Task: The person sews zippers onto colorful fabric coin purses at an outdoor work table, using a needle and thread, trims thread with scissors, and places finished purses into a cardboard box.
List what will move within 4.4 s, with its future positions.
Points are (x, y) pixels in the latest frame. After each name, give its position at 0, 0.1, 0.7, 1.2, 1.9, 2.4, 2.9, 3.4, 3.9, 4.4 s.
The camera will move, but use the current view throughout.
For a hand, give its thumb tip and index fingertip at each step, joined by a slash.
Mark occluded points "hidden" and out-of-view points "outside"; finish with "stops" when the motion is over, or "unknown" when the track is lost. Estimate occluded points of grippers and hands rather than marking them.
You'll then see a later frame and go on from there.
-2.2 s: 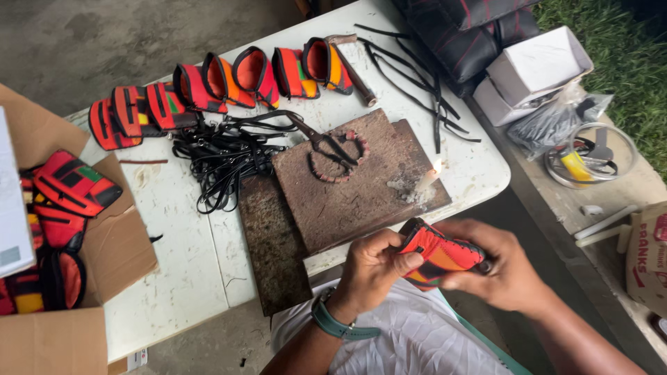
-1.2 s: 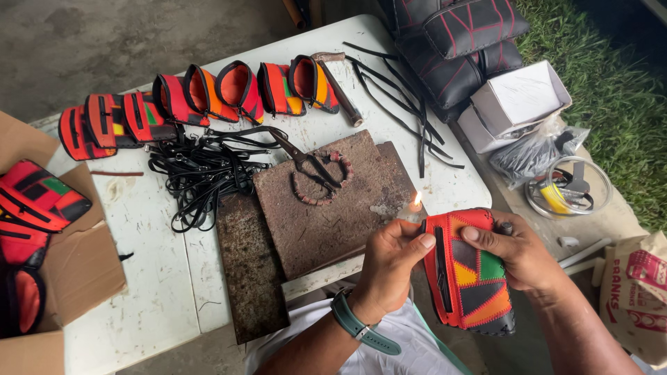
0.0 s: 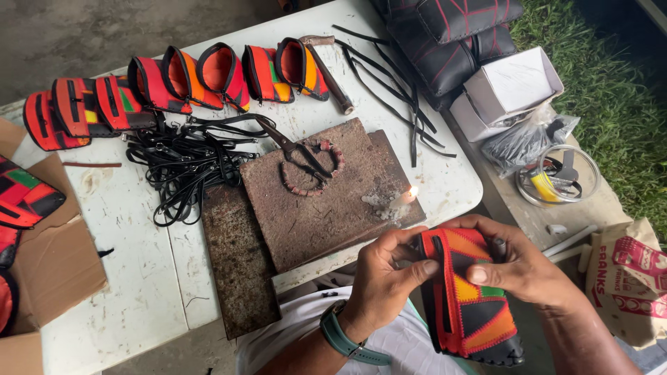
red patchwork coin purse with orange and yellow panels: (469, 295) (461, 296) (458, 290) (458, 251) (458, 242) (452, 310) (417, 300) (373, 293) (347, 263) (316, 296)
dark metal rod tool: (498, 247) (492, 251) (493, 243) (484, 205) (477, 195) (498, 271) (469, 326) (429, 338) (416, 321) (383, 276)
left hand: (435, 263)/(428, 233) (430, 256)/(428, 243) (421, 259)/(409, 225) (423, 220)/(419, 216) (420, 210)/(415, 205) (422, 285)/(429, 269) (385, 313)/(372, 295) (354, 323)/(345, 311) (310, 276)/(311, 251) (298, 293)/(309, 278)
right hand: (470, 272)/(445, 233) (453, 268)/(440, 243) (453, 250)/(443, 239) (448, 216)/(442, 210) (443, 205)/(436, 200) (453, 283)/(450, 256) (427, 320)/(442, 293) (381, 337)/(402, 296) (369, 344)/(388, 299) (359, 318)/(335, 270)

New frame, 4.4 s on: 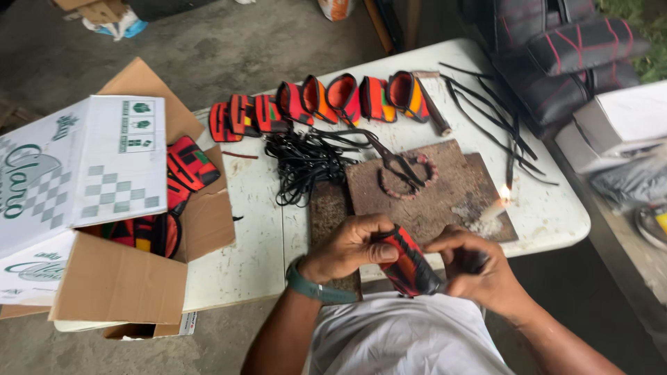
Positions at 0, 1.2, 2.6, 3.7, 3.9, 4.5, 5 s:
red patchwork coin purse with orange and yellow panels: (409, 262) (404, 256) (519, 238) (519, 235) (520, 236) (518, 233) (518, 247)
dark metal rod tool: (471, 260) (446, 246) (589, 211) (596, 219) (592, 217) (594, 213) (598, 208)
left hand: (394, 254)/(403, 248) (389, 258)/(385, 236) (494, 232)/(496, 221) (498, 230)/(495, 220) (501, 229)/(496, 220) (500, 227)/(496, 216) (510, 273)/(520, 259)
right hand: (443, 291)/(424, 251) (414, 247)/(426, 248) (549, 228)/(553, 209) (635, 183)/(603, 203) (633, 184)/(601, 204) (636, 183)/(605, 202) (588, 219)/(588, 209)

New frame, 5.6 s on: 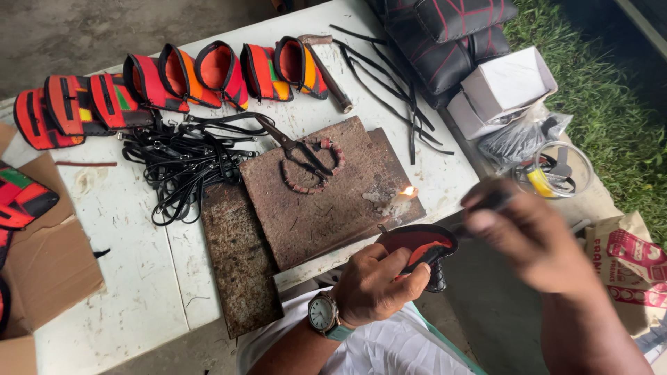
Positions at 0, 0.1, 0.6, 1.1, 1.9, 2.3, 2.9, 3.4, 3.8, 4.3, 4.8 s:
red patchwork coin purse with orange and yellow panels: (419, 250) (414, 249) (429, 260) (433, 241) (434, 234) (434, 234) (434, 232) (433, 234) (432, 237) (388, 263) (368, 276)
dark metal rod tool: (484, 210) (527, 201) (458, 221) (483, 216) (473, 202) (473, 202) (474, 201) (471, 201) (471, 203) (474, 246) (489, 262)
left hand: (417, 278)/(425, 269) (411, 273)/(422, 264) (417, 272)/(431, 261) (408, 230)/(416, 222) (414, 220)/(409, 215) (414, 219)/(409, 214) (416, 218)/(412, 212) (414, 219)/(408, 214) (413, 222)/(406, 217) (389, 292)/(391, 287) (372, 307)/(381, 311)
right hand: (473, 215)/(466, 207) (522, 209)/(500, 199) (441, 242)/(444, 242) (450, 236)/(448, 208) (444, 213)/(449, 200) (445, 213)/(450, 201) (446, 213)/(450, 200) (444, 214)/(445, 200) (444, 219)/(447, 198) (472, 264)/(481, 234) (467, 282)/(479, 253)

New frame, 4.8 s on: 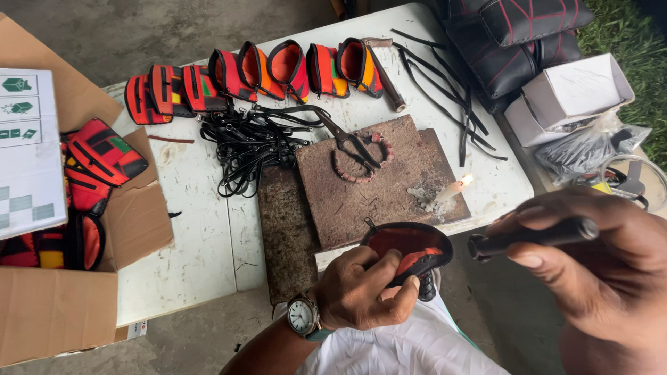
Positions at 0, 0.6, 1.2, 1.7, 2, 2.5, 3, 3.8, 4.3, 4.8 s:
red patchwork coin purse with orange and yellow panels: (409, 253) (392, 252) (396, 252) (485, 245) stops
dark metal rod tool: (532, 237) (543, 223) (462, 291) (527, 212) (529, 205) (525, 202) stops
left hand: (408, 284)/(418, 284) (395, 287)/(401, 293) (395, 289)/(408, 285) (459, 220)/(461, 213) (464, 206)/(459, 200) (460, 208)/(457, 202) (460, 207)/(454, 200) (462, 209)/(456, 204) stops
right hand: (507, 254)/(523, 230) (549, 248)/(539, 224) (434, 291)/(431, 261) (493, 212)/(507, 204) (493, 206)/(509, 199) (490, 201)/(504, 195) stops

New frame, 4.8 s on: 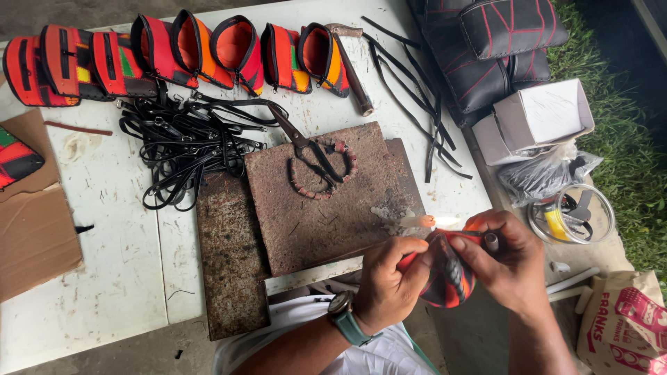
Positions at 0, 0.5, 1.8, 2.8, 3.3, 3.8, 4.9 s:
red patchwork coin purse with orange and yellow panels: (448, 269) (358, 281) (452, 253) (79, 145) (89, 151) stops
dark metal rod tool: (490, 241) (486, 347) hidden hidden hidden (330, 253) hidden
red and black coin purse with green patch: (17, 158) (17, 158) (17, 158) (17, 158) outside outside (264, 269)
left hand: (430, 255)/(423, 246) (354, 349)/(367, 351) (410, 310)/(426, 256) (33, 130)/outside outside (35, 170)/outside (19, 122)/outside
right hand: (461, 242)/(473, 229) (474, 357)/(486, 331) (501, 194)/(473, 190) (280, 239)/(284, 223) unknown

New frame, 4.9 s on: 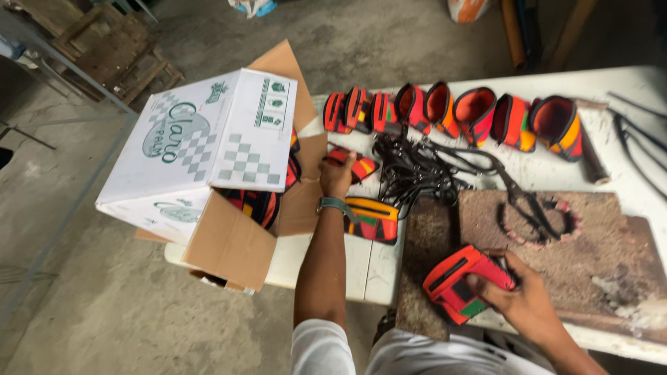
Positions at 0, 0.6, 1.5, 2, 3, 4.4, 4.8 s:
red patchwork coin purse with orange and yellow panels: (352, 165) (413, 210) outside outside outside outside outside
dark metal rod tool: hidden (531, 286) outside outside outside outside outside
red and black coin purse with green patch: (466, 282) (464, 240) stops
left hand: (359, 133)/(327, 139) (419, 223)/(413, 192) outside outside outside outside/(658, 347) outside
right hand: (466, 273)/(473, 255) (487, 289)/(517, 245) outside outside outside outside outside

